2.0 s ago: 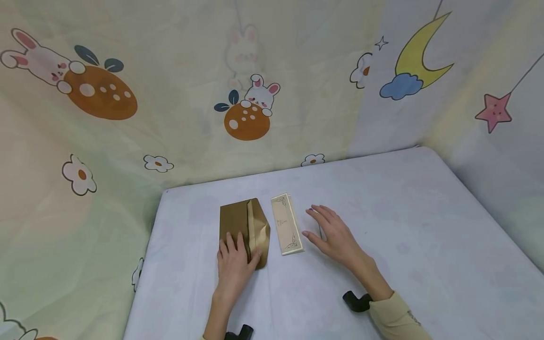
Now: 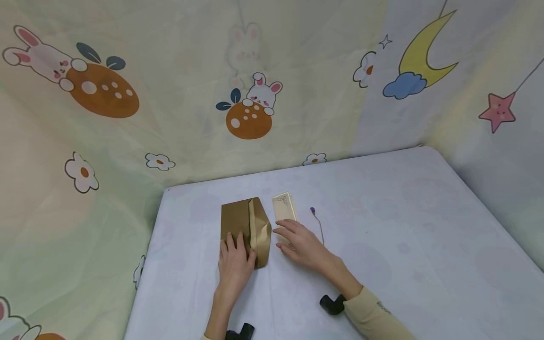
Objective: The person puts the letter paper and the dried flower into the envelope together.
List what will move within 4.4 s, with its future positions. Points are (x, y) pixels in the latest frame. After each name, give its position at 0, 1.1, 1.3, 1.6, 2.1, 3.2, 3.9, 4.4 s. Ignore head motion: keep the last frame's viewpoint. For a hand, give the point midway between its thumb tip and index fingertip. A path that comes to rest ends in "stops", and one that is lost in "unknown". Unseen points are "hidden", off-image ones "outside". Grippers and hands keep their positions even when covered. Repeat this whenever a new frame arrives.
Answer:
left hand: (247, 243) (247, 244) (247, 244) (247, 244) (252, 243) (258, 253) stops
right hand: (278, 240) (265, 244) (263, 245) (261, 249) stops

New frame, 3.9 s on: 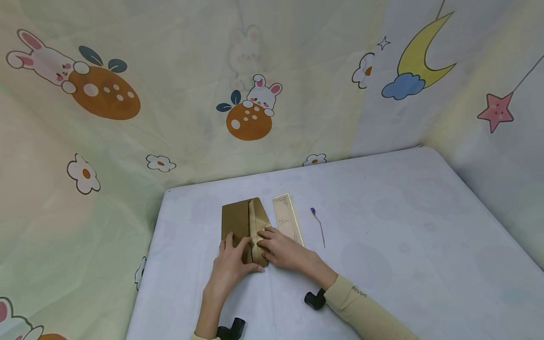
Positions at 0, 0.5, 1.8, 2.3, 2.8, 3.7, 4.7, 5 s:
right hand: (262, 250) (261, 250) (283, 227) (288, 225) (290, 229) (294, 223) stops

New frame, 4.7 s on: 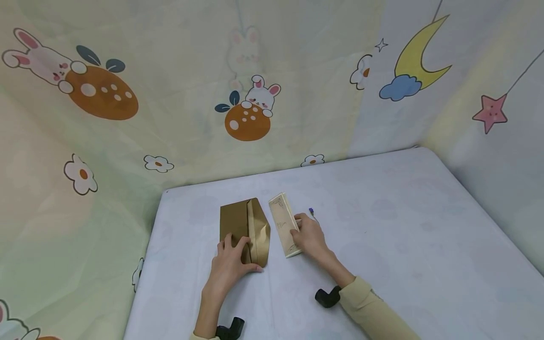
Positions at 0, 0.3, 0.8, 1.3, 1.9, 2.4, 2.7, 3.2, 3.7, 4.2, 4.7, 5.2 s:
folded cream letter paper: (285, 225) (286, 225) (284, 227) (282, 226) (271, 229) (264, 230) (260, 230) (256, 231) (254, 230) stops
right hand: (295, 225) (295, 226) (294, 228) (293, 228) (282, 231) (272, 233) (268, 235) (265, 236) (262, 237) (262, 235) stops

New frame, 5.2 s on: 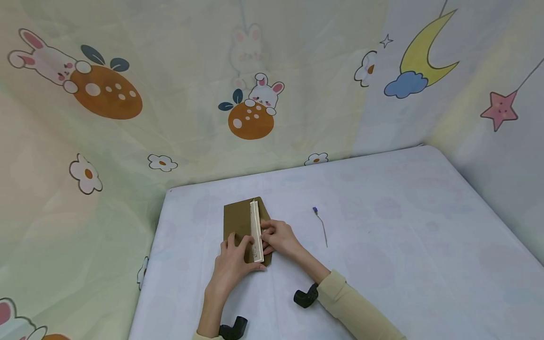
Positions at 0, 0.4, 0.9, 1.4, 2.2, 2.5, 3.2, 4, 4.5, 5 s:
right hand: (262, 233) (261, 234) (259, 234) (260, 233) (254, 233) (253, 232) (261, 232) (272, 230) (280, 231) (291, 229)

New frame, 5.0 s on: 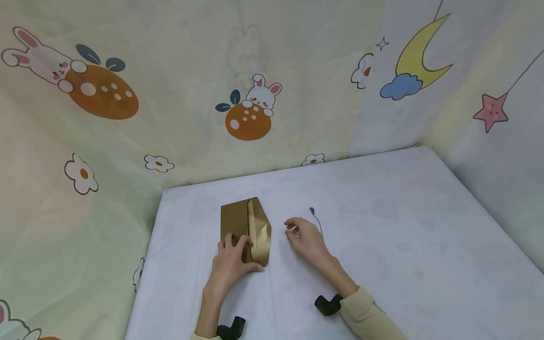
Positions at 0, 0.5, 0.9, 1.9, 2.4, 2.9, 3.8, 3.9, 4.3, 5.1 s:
purple dried flower: (319, 222) (319, 222) (319, 222) (319, 222) (318, 223) (318, 223) (316, 226) (315, 227) (313, 227) (304, 229)
right hand: (288, 230) (299, 226) (311, 223) (316, 223) (318, 223) (320, 225) (319, 227) (318, 228) (315, 228) (307, 230)

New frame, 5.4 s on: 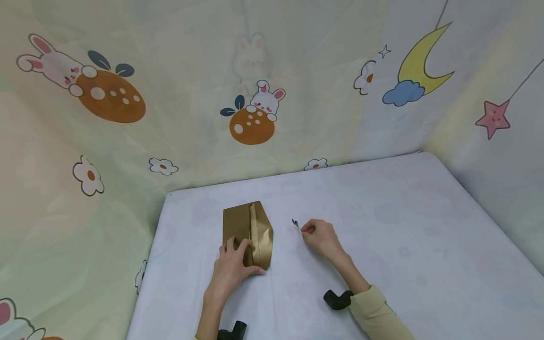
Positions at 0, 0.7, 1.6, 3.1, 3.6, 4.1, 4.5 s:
purple dried flower: (303, 234) (293, 234) (284, 236) (269, 239) (264, 241) (262, 243) (258, 245)
right hand: (306, 235) (295, 235) (284, 238) (269, 240) (266, 241) (263, 242) (258, 243)

